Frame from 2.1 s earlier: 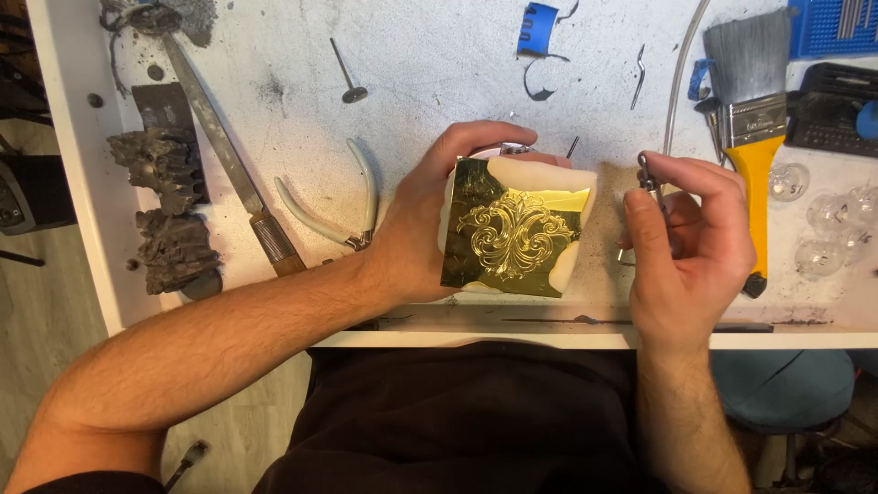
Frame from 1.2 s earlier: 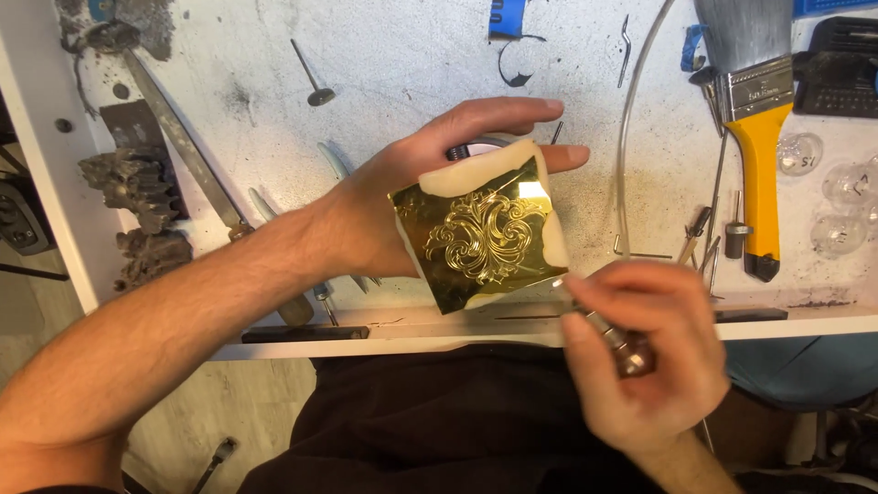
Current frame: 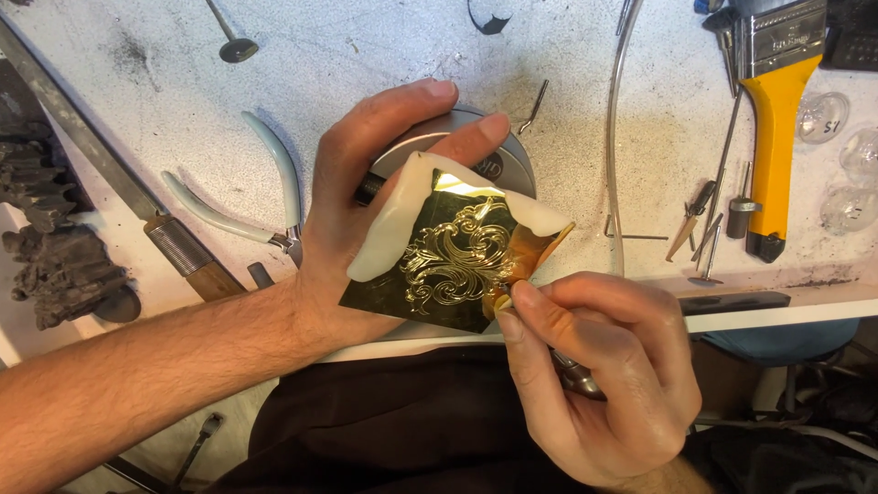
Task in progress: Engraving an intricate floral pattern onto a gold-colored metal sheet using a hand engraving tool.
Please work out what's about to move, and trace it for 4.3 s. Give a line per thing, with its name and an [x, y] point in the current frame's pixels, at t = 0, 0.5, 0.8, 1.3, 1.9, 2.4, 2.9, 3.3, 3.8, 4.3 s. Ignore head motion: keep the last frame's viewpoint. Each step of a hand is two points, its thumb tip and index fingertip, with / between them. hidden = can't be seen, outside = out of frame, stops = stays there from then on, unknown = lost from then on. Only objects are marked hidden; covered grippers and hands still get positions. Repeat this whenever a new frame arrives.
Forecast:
metal hand engraving tool: [568, 368] [563, 373] [562, 373] [558, 384] [558, 381] [555, 377] [553, 376] [553, 373] [585, 381] [589, 377]
left hand: [507, 232]/[483, 120] [497, 207]/[485, 126] [497, 207]/[485, 126] [509, 227]/[486, 127] [507, 246]/[486, 128] [500, 206]/[484, 124] [506, 203]/[484, 128] [499, 198]/[482, 124] [507, 224]/[485, 125] [520, 209]/[502, 131]
right hand: [506, 299]/[531, 296] [507, 305]/[529, 297] [506, 306]/[532, 298] [503, 298]/[517, 308] [506, 303]/[518, 309] [508, 300]/[522, 301] [505, 297]/[523, 298] [506, 296]/[521, 291] [540, 324]/[571, 316] [539, 311]/[570, 307]

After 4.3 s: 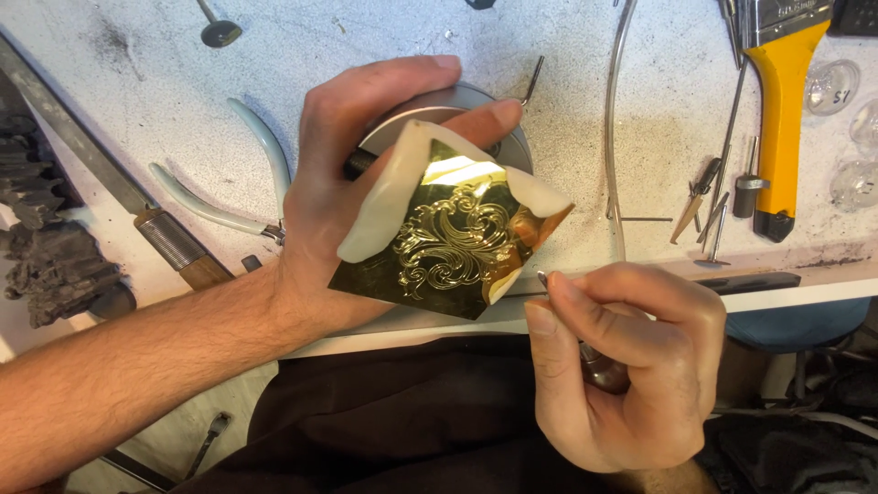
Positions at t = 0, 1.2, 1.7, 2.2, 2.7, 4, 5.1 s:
metal hand engraving tool: [593, 360] [558, 365] [560, 363] [560, 360] [559, 356] [559, 351] [649, 342]
left hand: [517, 188]/[496, 105] [506, 188]/[482, 103] [495, 196]/[479, 104] [498, 198]/[479, 101] [489, 195]/[480, 104] [497, 182]/[476, 95] [473, 264]/[504, 195]
right hand: [539, 293]/[571, 288] [504, 287]/[519, 297] [505, 286]/[514, 302] [509, 284]/[518, 300] [510, 279]/[524, 296] [501, 278]/[528, 277] [610, 310]/[655, 303]

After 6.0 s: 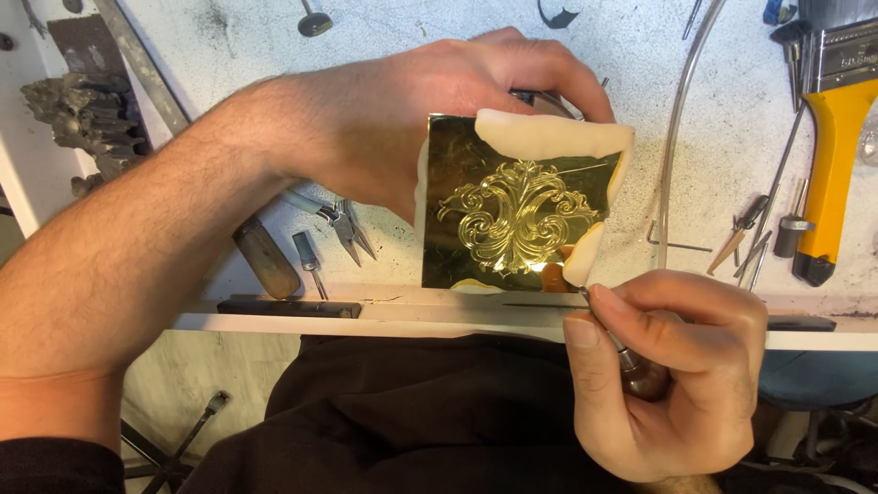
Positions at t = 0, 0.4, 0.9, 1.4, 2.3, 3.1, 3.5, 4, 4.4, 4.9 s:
engraved gold sheet on ball vise: [523, 204] [522, 203] [517, 220] [516, 218] stops
metal hand engraving tool: [627, 360] [610, 354] [598, 352] [598, 353] [588, 371] [589, 351] [589, 358] stops
left hand: [517, 250]/[592, 180] [517, 257]/[585, 170] [552, 201]/[563, 100] [564, 227]/[572, 143] [553, 212]/[559, 116] [524, 145]/[549, 90] [522, 146]/[555, 103] [543, 182]/[558, 109] [526, 146]/[552, 99] [532, 166]/[559, 105]
right hand: [580, 310]/[614, 302] [559, 308]/[587, 298] [552, 291]/[580, 292] [554, 291]/[575, 289] [542, 291]/[556, 303] [548, 291]/[571, 284] [542, 287]/[563, 294] [548, 275]/[558, 307] stops

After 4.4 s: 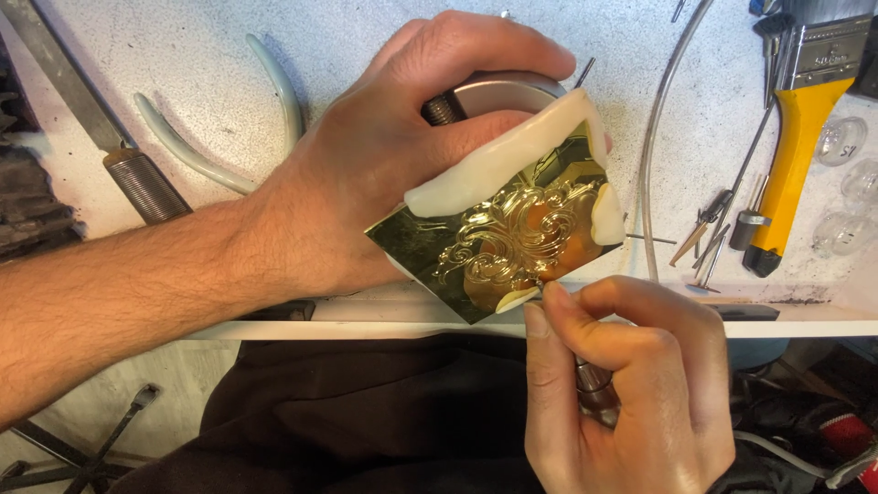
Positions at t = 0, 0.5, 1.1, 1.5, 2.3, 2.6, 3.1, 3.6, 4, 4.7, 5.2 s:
left hand: [530, 134]/[557, 80] [529, 158]/[564, 87] [547, 182]/[567, 111] [553, 204]/[567, 127] [541, 188]/[564, 99] [525, 135]/[555, 86] [533, 150]/[562, 103] [557, 207]/[566, 139] [544, 161]/[570, 92] [535, 137]/[562, 74] [526, 133]/[559, 76]
right hand: [541, 284]/[552, 322] [539, 287]/[554, 323] [534, 289]/[554, 315] [531, 290]/[552, 308] [530, 294]/[551, 312] [528, 290]/[551, 314] [527, 289]/[553, 308] [535, 298]/[554, 311] [536, 290]/[557, 297] stops

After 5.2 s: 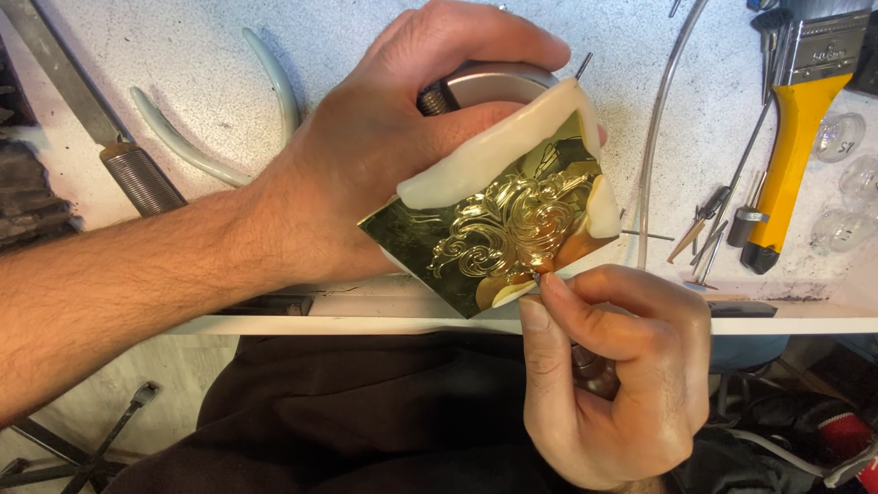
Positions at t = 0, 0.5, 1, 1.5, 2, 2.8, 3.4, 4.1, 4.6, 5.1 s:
metal hand engraving tool: [587, 362] [586, 360] [583, 360] [591, 365] [592, 363] [590, 358] [589, 354] [587, 351] [622, 369] [691, 356]
left hand: [518, 125]/[551, 69] [520, 131]/[551, 67] [523, 137]/[551, 67] [530, 137]/[556, 68] [549, 172]/[566, 106] [542, 165]/[560, 100] [533, 141]/[559, 88] [527, 114]/[555, 77] [541, 108]/[559, 74] [560, 121]/[563, 79]
right hand: [538, 287]/[554, 291] [535, 285]/[553, 294] [533, 290]/[549, 293] [535, 290]/[547, 320] [535, 288]/[550, 324] [532, 286]/[551, 309] [532, 285]/[554, 302] [534, 285]/[558, 298] [561, 299]/[608, 325] [675, 343]/[730, 355]

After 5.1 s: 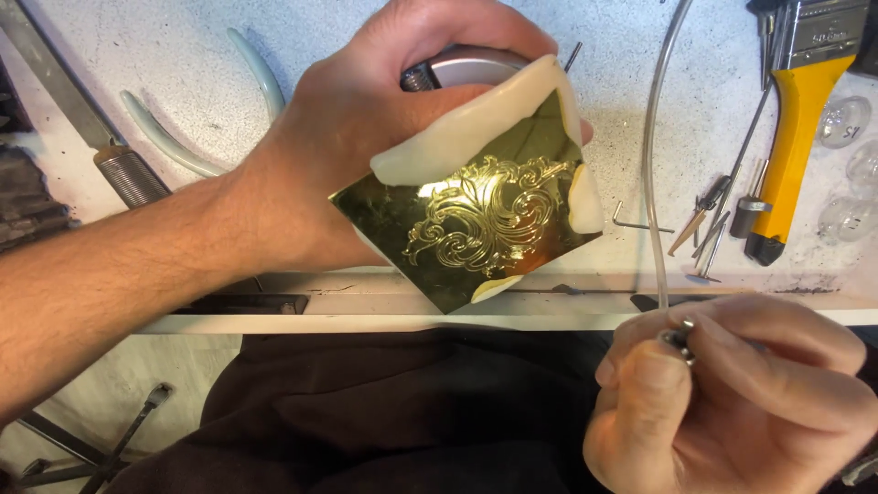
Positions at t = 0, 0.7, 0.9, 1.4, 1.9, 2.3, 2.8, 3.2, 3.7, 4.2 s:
metal hand engraving tool: [680, 349] [587, 352] [579, 350] [596, 345] [598, 345] [599, 345] [590, 361] stops
left hand: [541, 112]/[546, 69] [522, 108]/[548, 62] [515, 163]/[537, 65] [537, 225]/[534, 96] [542, 222]/[534, 91] [550, 218]/[524, 89] [537, 224]/[528, 90] [536, 179]/[530, 48] [524, 137]/[531, 38] [528, 154]/[534, 37]
right hand: [664, 336]/[721, 347] [525, 308]/[563, 285] [519, 297]/[552, 277] [541, 281]/[562, 269] [536, 276]/[560, 269] [539, 276]/[559, 273] [532, 272]/[546, 276] [530, 265]/[539, 283] [531, 271]/[541, 281] [534, 272]/[546, 278]

